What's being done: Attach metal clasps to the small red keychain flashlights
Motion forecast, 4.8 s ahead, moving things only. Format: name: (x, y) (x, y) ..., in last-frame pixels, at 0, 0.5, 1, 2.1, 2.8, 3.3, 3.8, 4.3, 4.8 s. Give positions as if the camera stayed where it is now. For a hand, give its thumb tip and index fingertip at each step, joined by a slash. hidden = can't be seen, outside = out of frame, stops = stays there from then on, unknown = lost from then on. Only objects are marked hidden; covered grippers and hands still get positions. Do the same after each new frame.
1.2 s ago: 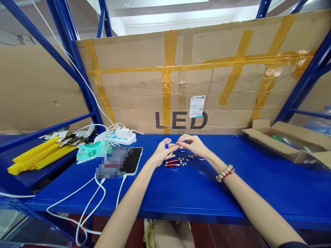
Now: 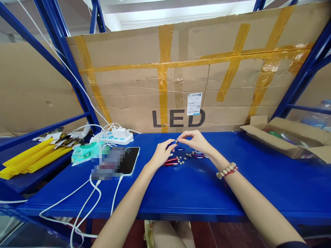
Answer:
small metal clasp: (176, 141) (177, 143) (175, 142) (176, 145) stops
left hand: (177, 143)/(180, 144) (174, 146)/(177, 143) (174, 145)/(177, 143) (175, 148)/(178, 146) (176, 147)/(179, 149) (176, 148)/(178, 152) (176, 150)/(179, 152) (175, 148)/(178, 150) (175, 148)/(179, 147)
right hand: (178, 139)/(177, 141) (176, 143)/(177, 146) (175, 142)/(175, 143) (175, 145)/(176, 148) (177, 147)/(177, 145) (178, 146)/(178, 148) stops

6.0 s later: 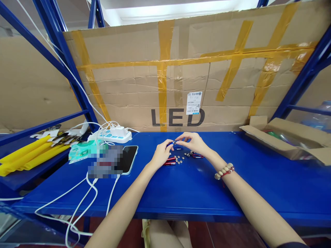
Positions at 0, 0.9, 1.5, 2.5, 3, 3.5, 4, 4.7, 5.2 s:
small metal clasp: (175, 141) (175, 146) (177, 148) (175, 145) (176, 145) (178, 149) (176, 148) (174, 144) (177, 147)
left hand: (172, 144)/(176, 144) (172, 147)/(177, 145) (175, 149)/(179, 152) (172, 146)/(177, 143) (174, 146)/(178, 149) (175, 150)/(179, 151) (174, 149)/(177, 148) (171, 145)/(175, 144) (174, 147)/(179, 149)
right hand: (176, 143)/(176, 142) (173, 146)/(176, 149) (176, 147)/(178, 147) (173, 144)/(177, 148) (176, 146)/(177, 144) (176, 148)/(178, 149) (175, 148)/(179, 150) (174, 146)/(175, 144) (175, 147)/(177, 148)

